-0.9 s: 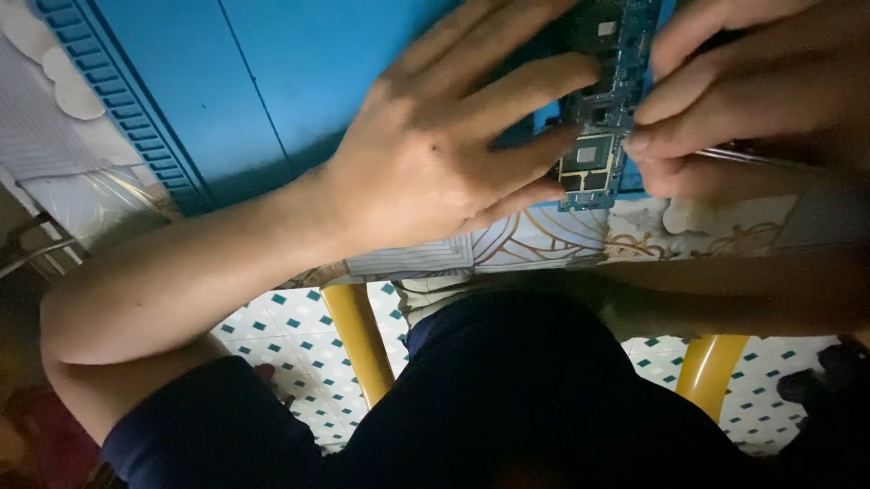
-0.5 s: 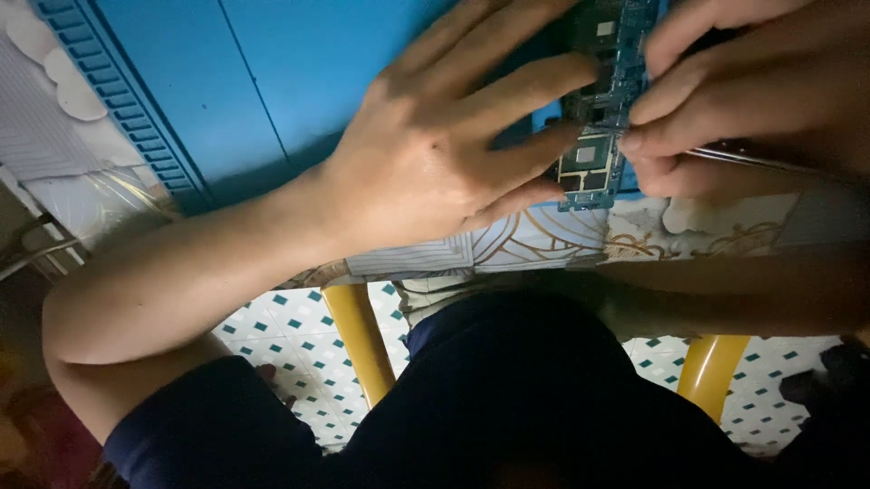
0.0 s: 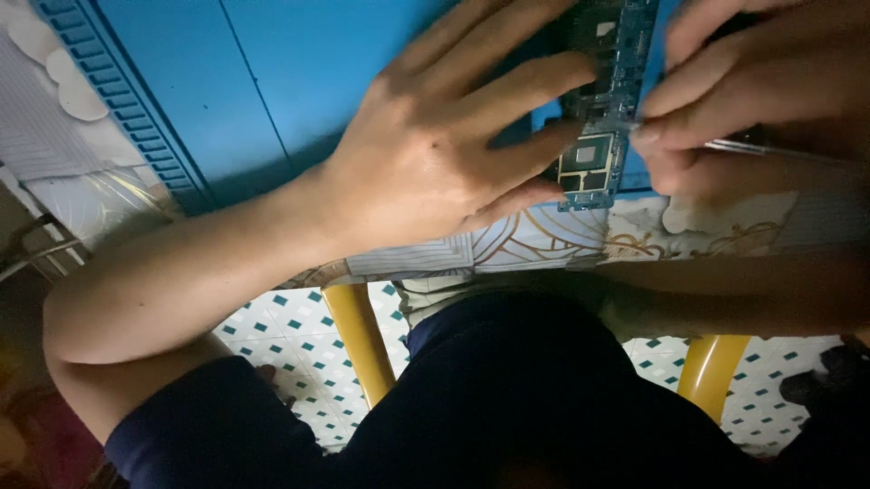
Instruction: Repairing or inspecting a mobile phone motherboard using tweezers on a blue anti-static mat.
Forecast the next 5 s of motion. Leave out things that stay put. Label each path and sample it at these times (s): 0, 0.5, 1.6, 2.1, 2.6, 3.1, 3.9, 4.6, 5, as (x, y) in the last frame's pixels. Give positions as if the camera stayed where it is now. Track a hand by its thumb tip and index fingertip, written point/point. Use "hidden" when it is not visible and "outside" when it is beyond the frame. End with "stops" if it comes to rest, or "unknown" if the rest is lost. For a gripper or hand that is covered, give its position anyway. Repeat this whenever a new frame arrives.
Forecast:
right hand: (696, 203)/(644, 142) (673, 185)/(643, 148) (679, 183)/(641, 145) (671, 183)/(641, 147) (679, 195)/(636, 142) (680, 187)/(637, 145) (671, 184)/(632, 139) (683, 177)/(634, 129) (669, 173)/(635, 132)

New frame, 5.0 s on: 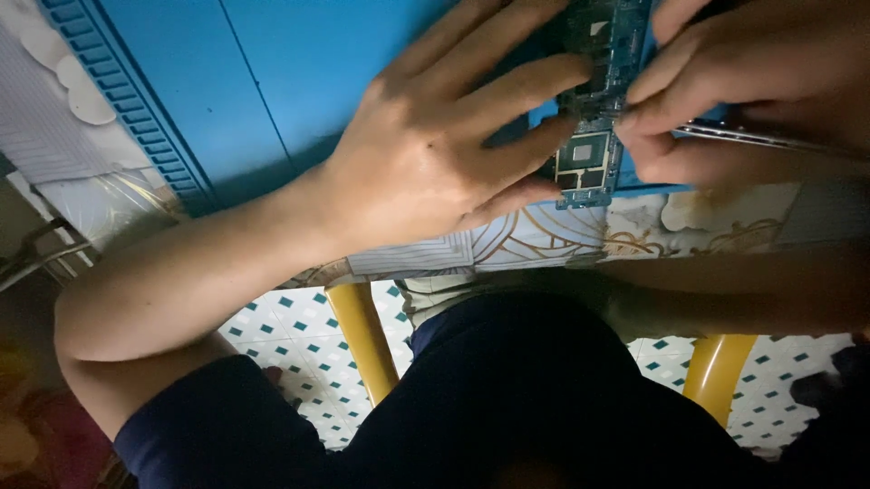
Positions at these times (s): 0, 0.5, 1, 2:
silver metal tweezers: (719, 133) (712, 138) (714, 135) (821, 41)
left hand: (584, 195)/(556, 125) (582, 196)/(555, 128) (583, 198)/(554, 127) (559, 189)/(532, 171)
right hand: (662, 174)/(628, 135) (663, 182)/(624, 140) (664, 178)/(624, 134) (650, 48)/(661, 25)

